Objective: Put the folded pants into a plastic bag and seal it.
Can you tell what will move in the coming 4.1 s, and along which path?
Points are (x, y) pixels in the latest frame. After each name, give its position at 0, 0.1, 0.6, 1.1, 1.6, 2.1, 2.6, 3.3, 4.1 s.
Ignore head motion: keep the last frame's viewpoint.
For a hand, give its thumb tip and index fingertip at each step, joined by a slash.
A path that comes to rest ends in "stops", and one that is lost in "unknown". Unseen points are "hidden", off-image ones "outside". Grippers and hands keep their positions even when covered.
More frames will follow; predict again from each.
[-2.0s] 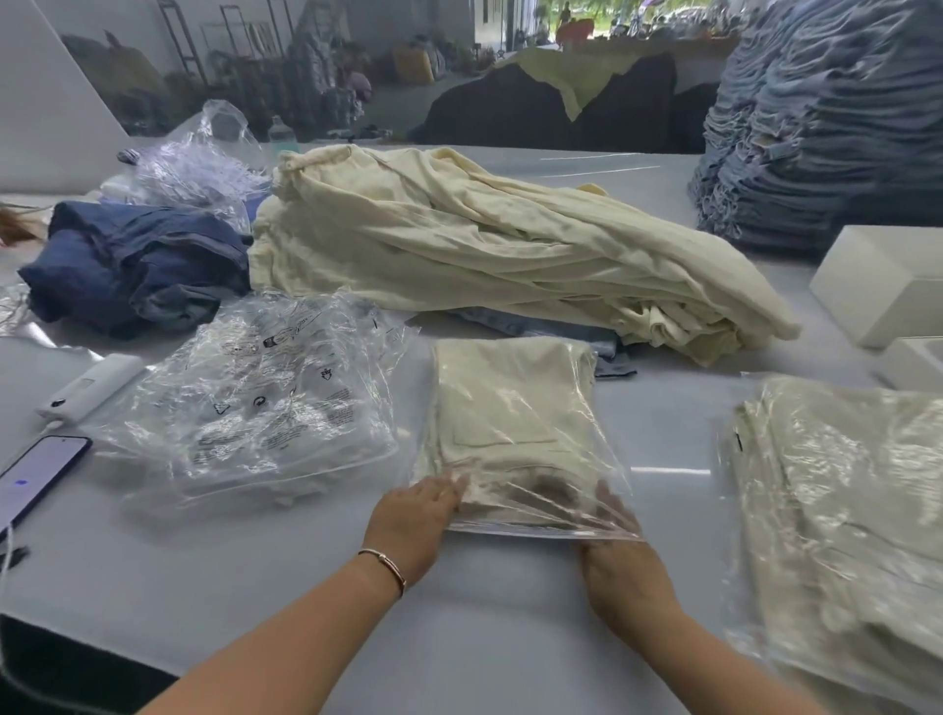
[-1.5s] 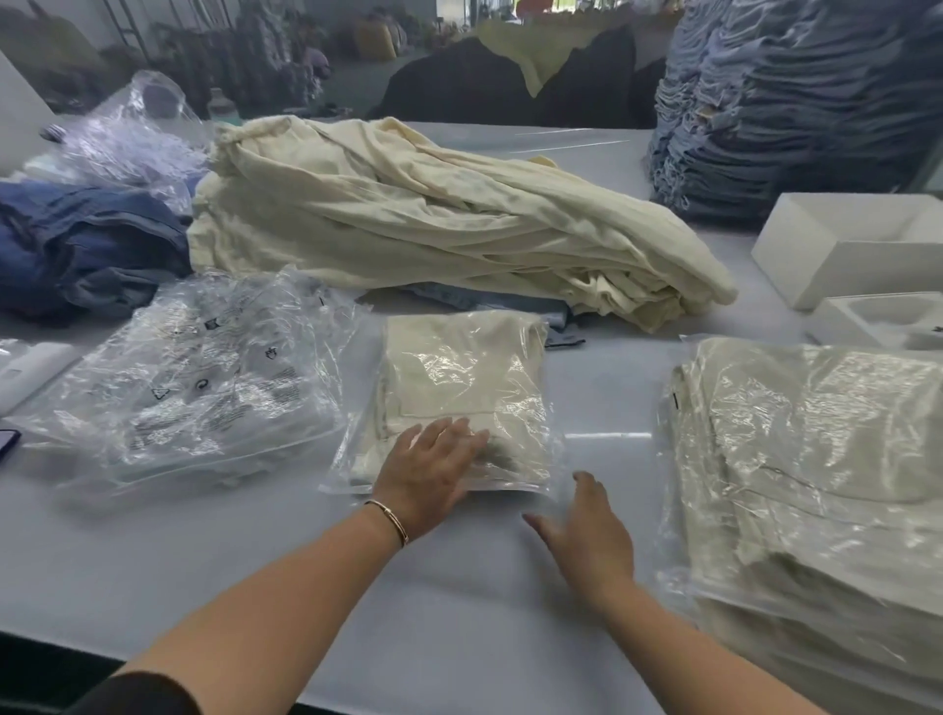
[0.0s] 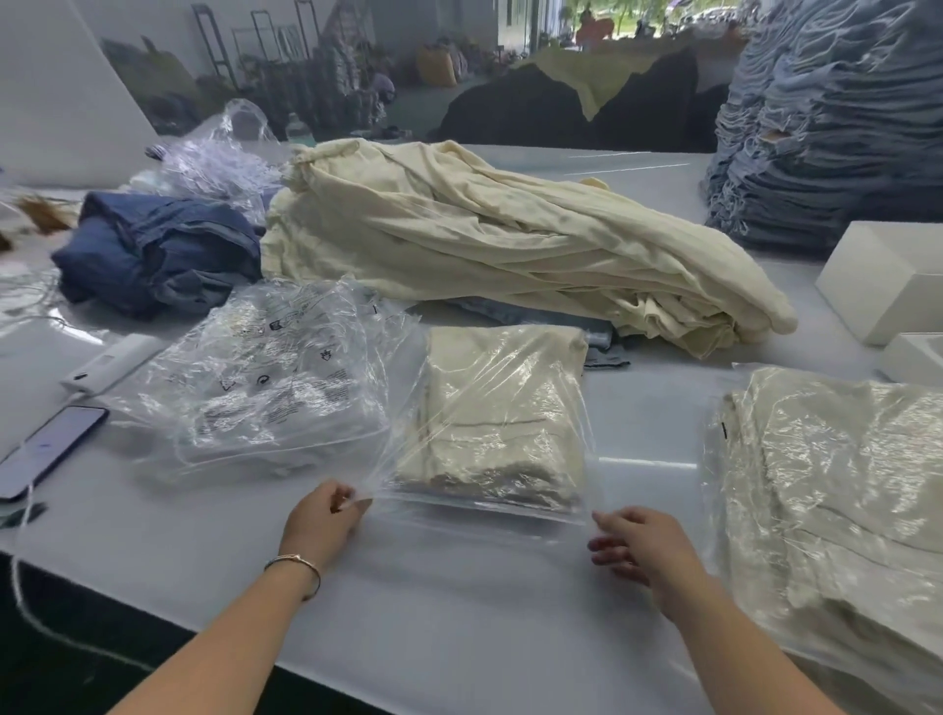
clear plastic bag with folded cream pants: (494, 420) (497, 421) (518, 426) (525, 431) (520, 426) (515, 428) (510, 433) (723, 369) (801, 439)
left hand: (366, 500)/(354, 502) (363, 504)/(349, 506) (350, 495)/(345, 510) (341, 516)/(336, 516) (342, 513)/(335, 520) (339, 511)/(331, 518) (408, 435)/(386, 456) (700, 370)/(701, 362) (629, 427)/(626, 431)
right hand: (592, 514)/(603, 528) (597, 532)/(605, 540) (492, 539)/(480, 562) (320, 513)/(332, 522) (346, 520)/(339, 520) (593, 541)/(576, 548) (568, 446)/(619, 450) (903, 387)/outside (747, 387)/(742, 368)

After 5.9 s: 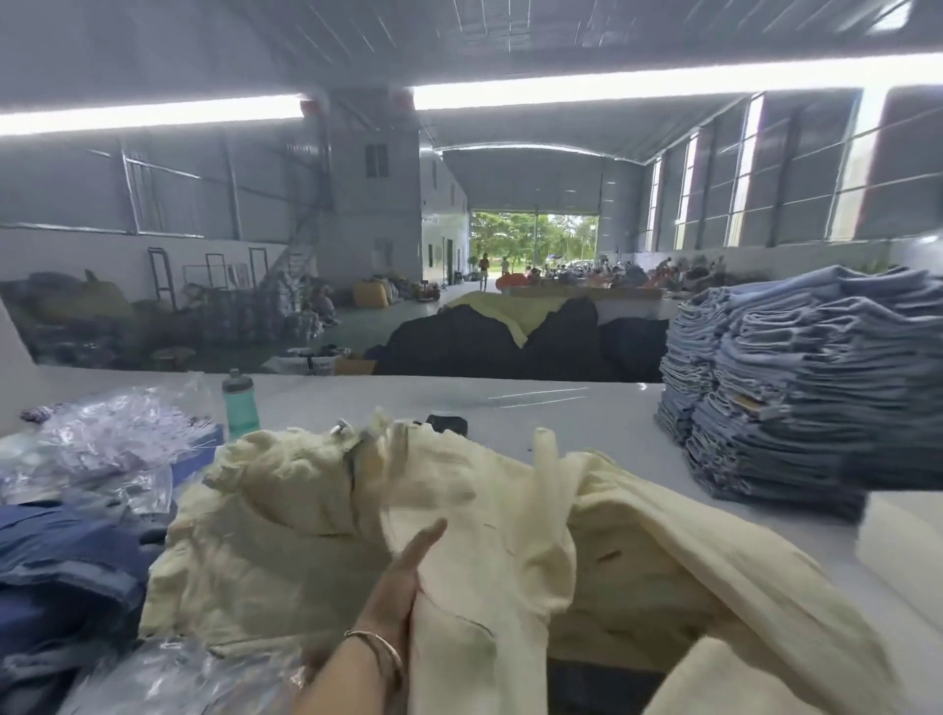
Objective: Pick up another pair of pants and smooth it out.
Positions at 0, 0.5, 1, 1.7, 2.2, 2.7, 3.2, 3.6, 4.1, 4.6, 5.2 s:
crumpled cream pants: (332, 486) (332, 486) (332, 486) (374, 514) (433, 552) (487, 581) hidden hidden hidden hidden hidden

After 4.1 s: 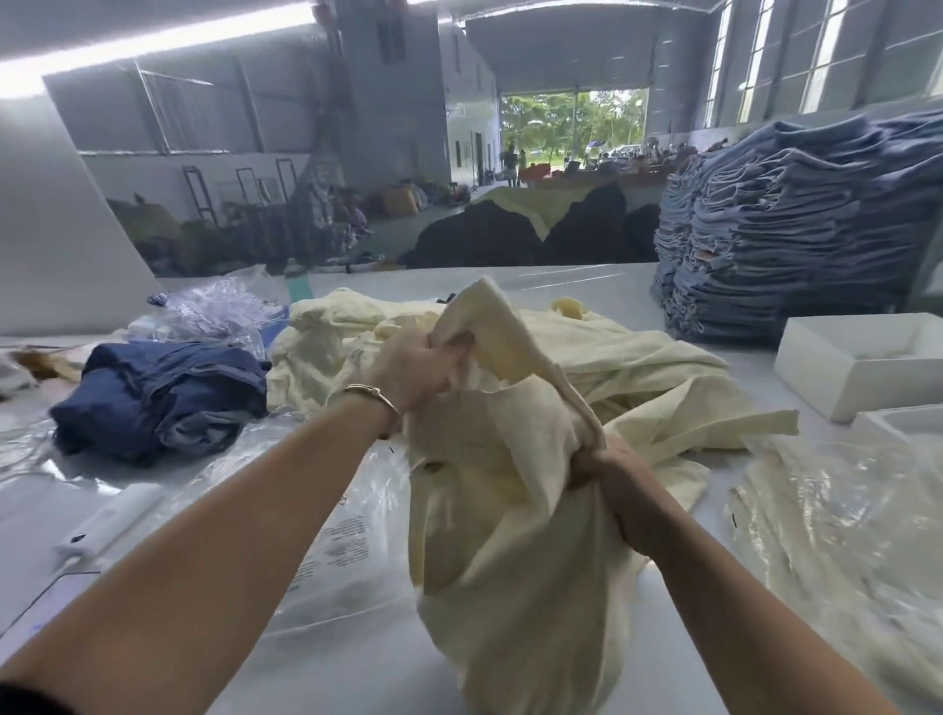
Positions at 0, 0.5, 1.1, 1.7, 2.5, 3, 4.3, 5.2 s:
cream pants: (530, 516) (622, 475) (490, 553) (370, 457) (381, 503) (414, 533) (468, 573) (481, 528)
left hand: (465, 325)/(464, 357) (473, 323)/(502, 327) (428, 465)/(444, 435) (295, 494)/(318, 484) (156, 551)/(165, 552) (394, 514)/(403, 492) (475, 562)/(474, 564) (502, 493)/(493, 461)
right hand: (573, 482)/(552, 467) (658, 377)/(640, 370) (461, 457)/(454, 451) (357, 292)/(400, 297) (392, 497)/(395, 467) (477, 560)/(489, 532) (643, 552)/(660, 548) (596, 538)/(593, 482)

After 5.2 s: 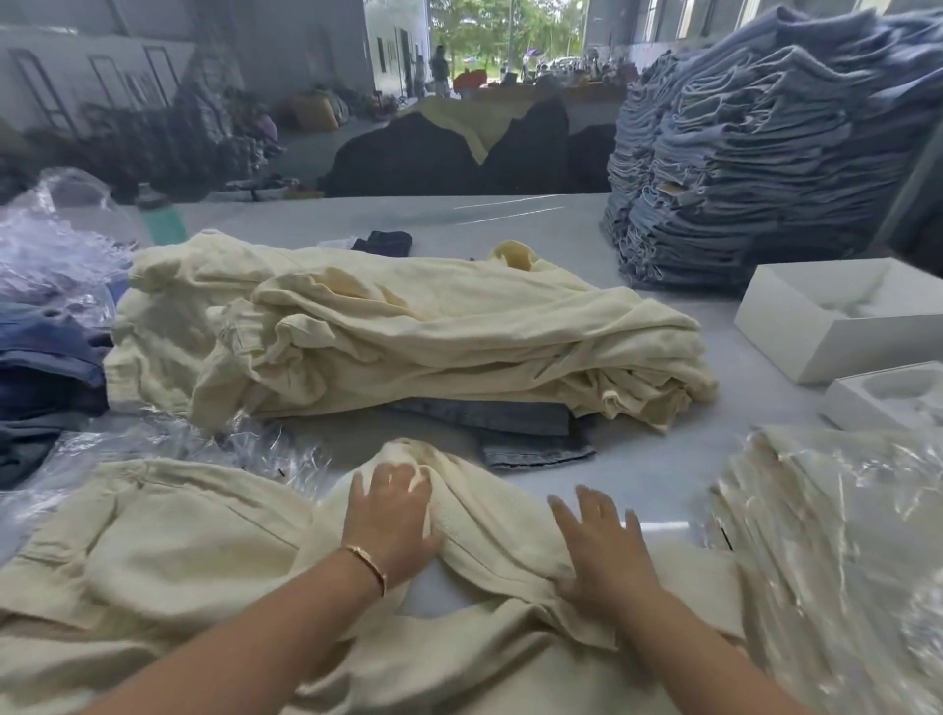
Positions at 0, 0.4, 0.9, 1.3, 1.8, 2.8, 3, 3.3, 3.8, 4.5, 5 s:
cream pants: (413, 575) (388, 565) (387, 604) (373, 624) (380, 577) (396, 559) (392, 550) (412, 548) (500, 544) (549, 558) (452, 591)
left hand: (440, 525)/(426, 478) (359, 549)/(385, 515) (402, 614)/(408, 605) (311, 521)/(326, 491) (289, 471)/(276, 471) (404, 573)/(417, 530) (532, 599)/(544, 557) (679, 561)/(655, 539) (781, 435)/(769, 450) (910, 469)/(896, 474) outside
right hand: (560, 573)/(554, 495) (741, 391)/(745, 381) (529, 582)/(497, 535) (553, 594)/(553, 599) (504, 491)/(497, 495) (703, 559)/(729, 549) (732, 567)/(762, 530) (724, 553)/(713, 544) (819, 496)/(815, 480) outside (844, 622)/(831, 588)

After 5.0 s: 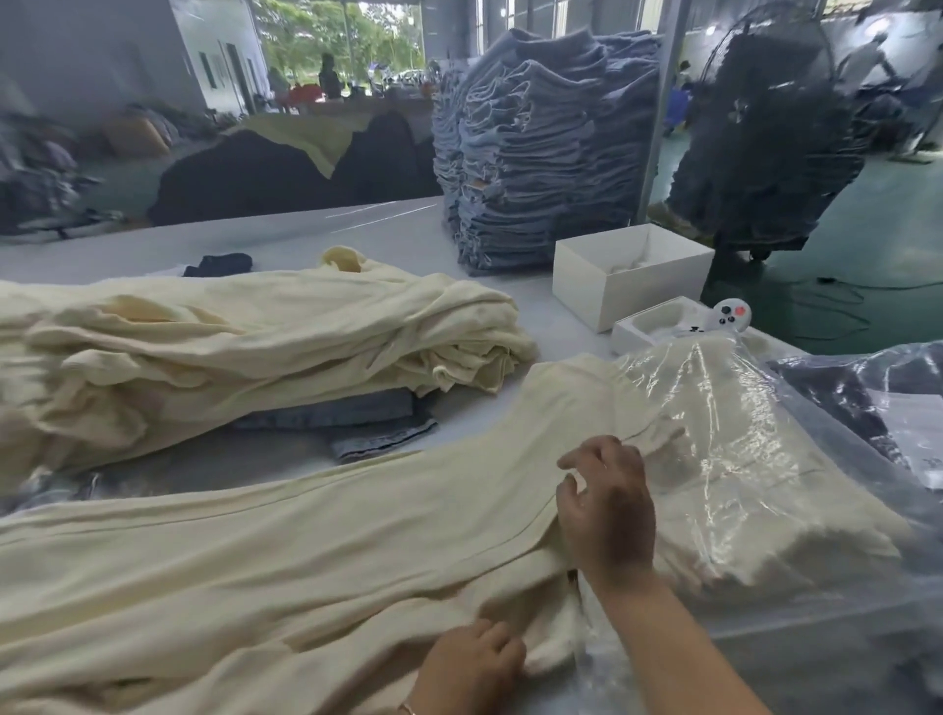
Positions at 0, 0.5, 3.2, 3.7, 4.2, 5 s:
cream pants: (265, 568) (246, 591) hidden hidden hidden hidden
left hand: (499, 645)/(510, 667) (512, 686)/(488, 612) unknown
right hand: (578, 490)/(565, 468) (537, 664)/(576, 625) unknown

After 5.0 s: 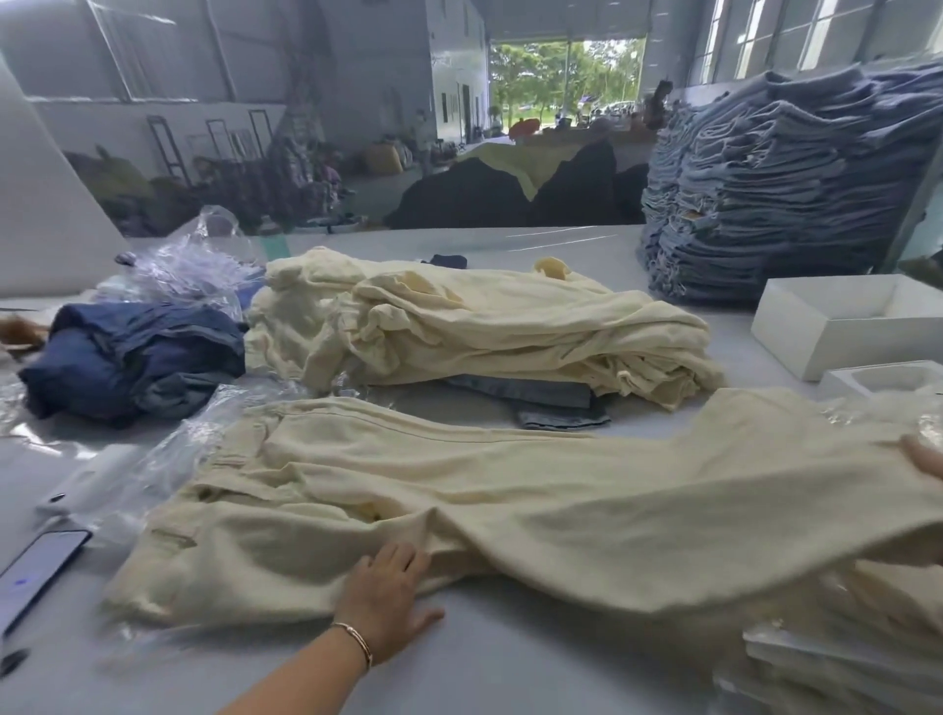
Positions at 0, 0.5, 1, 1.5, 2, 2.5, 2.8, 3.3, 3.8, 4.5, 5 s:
cream pants: hidden hidden hidden (495, 535) (519, 545) (531, 542) (531, 542) (438, 507) (437, 521) (416, 497) (422, 582)

